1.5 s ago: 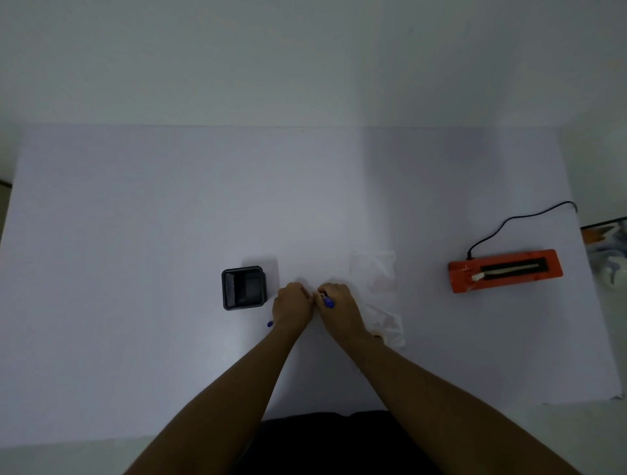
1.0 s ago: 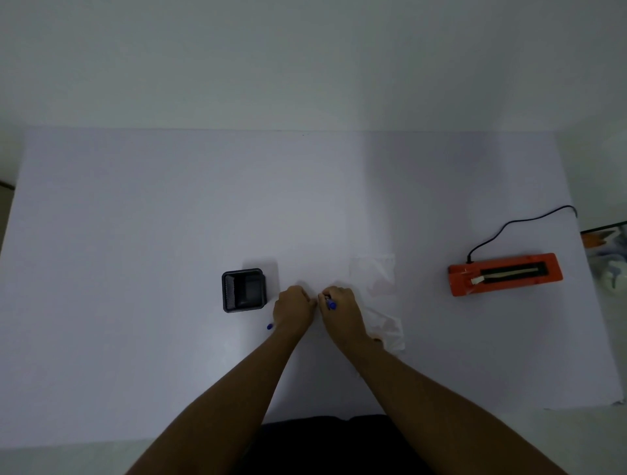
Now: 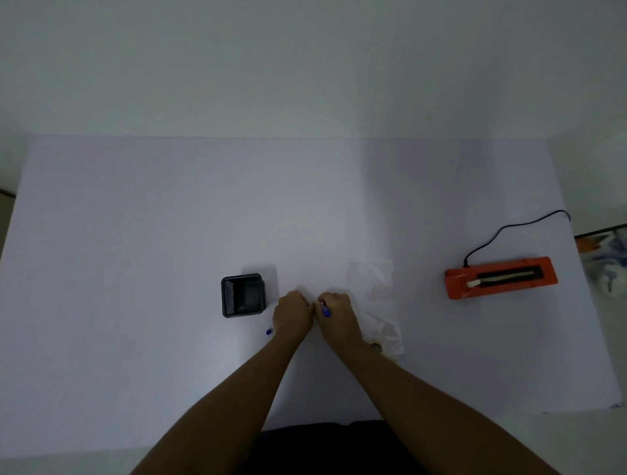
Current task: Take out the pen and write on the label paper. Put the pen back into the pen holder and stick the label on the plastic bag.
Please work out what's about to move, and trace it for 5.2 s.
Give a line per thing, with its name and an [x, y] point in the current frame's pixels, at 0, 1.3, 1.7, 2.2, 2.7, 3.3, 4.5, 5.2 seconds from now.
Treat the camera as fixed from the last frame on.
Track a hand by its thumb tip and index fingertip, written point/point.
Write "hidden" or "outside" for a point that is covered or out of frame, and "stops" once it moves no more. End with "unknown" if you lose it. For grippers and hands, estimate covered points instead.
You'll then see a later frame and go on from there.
blue marker pen: [324, 309] [327, 310] [327, 309] [331, 311] [329, 313] [318, 329] [324, 300] [209, 304]
small blue pen cap: [269, 331] [269, 331] [269, 331] [269, 331] [272, 325] [275, 317] [273, 299] hidden
left hand: [307, 305]/[305, 312] [307, 306]/[305, 311] [312, 304]/[306, 311] [304, 308]/[304, 313] [291, 330]/[280, 313] [262, 320]/[271, 318] [262, 293]/[280, 311] [181, 288]/[179, 305]
right hand: [323, 308]/[320, 314] [320, 308]/[320, 321] [320, 308]/[321, 318] [316, 304]/[314, 312] [315, 306]/[320, 319] [303, 307]/[285, 321] [307, 270]/[279, 294] [251, 305]/[251, 304]

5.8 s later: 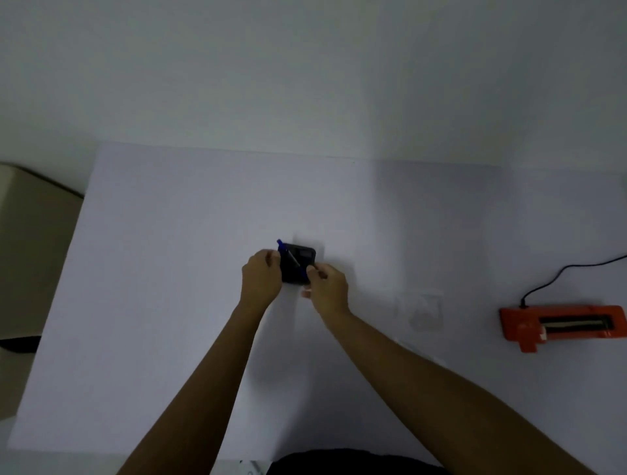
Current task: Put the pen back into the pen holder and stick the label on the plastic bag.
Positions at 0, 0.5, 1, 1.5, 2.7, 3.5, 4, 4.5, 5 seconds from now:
blue marker pen: [292, 256] [295, 209] stops
black mesh pen holder: [297, 264] [300, 217] stops
small white label: [371, 337] [371, 337] [377, 338] [382, 340] [381, 324] [424, 323] [444, 370] [471, 397] [422, 369]
left hand: [271, 253]/[278, 262] [279, 216]/[285, 222] [371, 326]/[374, 321] [373, 341]/[374, 332] [378, 325]/[382, 325] [408, 311]/[410, 309] [419, 361]/[419, 353] [449, 390]/[438, 376] [410, 386]/[414, 381]
right hand: [311, 270]/[306, 271] [321, 224]/[315, 221] [388, 322]/[381, 314] [396, 346]/[389, 336] [384, 323]/[384, 315] [439, 346]/[433, 325] [466, 394]/[471, 368] [480, 412]/[491, 397] [436, 389]/[441, 370]

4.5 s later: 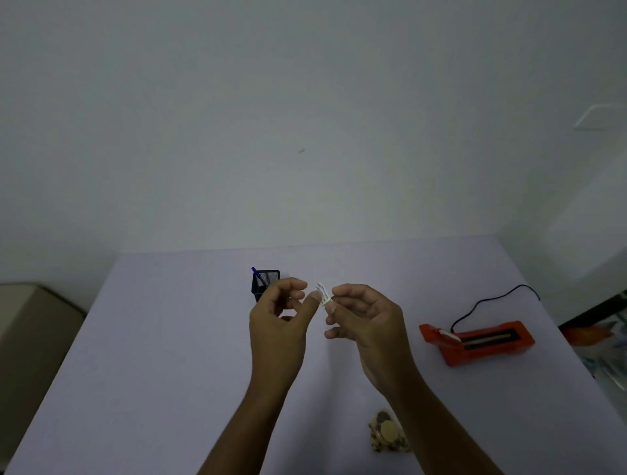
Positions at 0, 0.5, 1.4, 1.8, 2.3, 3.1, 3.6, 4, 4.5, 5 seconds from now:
small white label: [323, 294] [317, 310] [342, 364] [371, 384] [376, 377] [382, 375] [380, 374] [383, 375] [382, 377] [381, 381]
white label backing paper: hidden [325, 322] hidden hidden [314, 395] stops
left hand: [313, 292]/[308, 287] [308, 314]/[312, 314] [331, 370]/[334, 371] [364, 387]/[363, 388] [372, 381]/[368, 378] [377, 375]/[368, 375] [378, 376]/[364, 377] [379, 370]/[363, 376] [377, 374]/[362, 376] [367, 377]/[361, 377]
right hand: [332, 304]/[332, 292] [331, 326]/[333, 316] [350, 398]/[345, 403] [374, 384]/[373, 388] [380, 383]/[382, 387] [381, 378]/[391, 383] [381, 370]/[398, 378] [386, 374]/[402, 379] [386, 375]/[400, 380] [388, 380]/[399, 383]

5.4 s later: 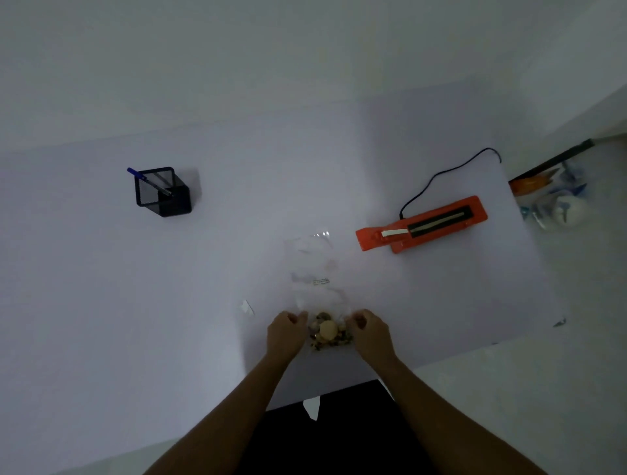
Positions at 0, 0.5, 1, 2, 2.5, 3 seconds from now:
small white label: [320, 281] [284, 227] [268, 186] [275, 186] stops
clear plastic bag of dried herbs: [319, 294] [284, 242] [270, 198] [278, 201] stops
orange heat sealer: [429, 224] [429, 224] [429, 224] [428, 225] [442, 218] [422, 173]
left hand: [305, 311]/[301, 327] [271, 265]/[272, 268] [258, 226]/[263, 228] [374, 242]/[383, 246] [460, 202]/[420, 216] [434, 150]/[389, 165]
right hand: [347, 317]/[350, 320] [300, 269]/[304, 259] [287, 222]/[301, 214] [453, 270]/[446, 262] [484, 242]/[482, 216] [462, 202]/[465, 173]

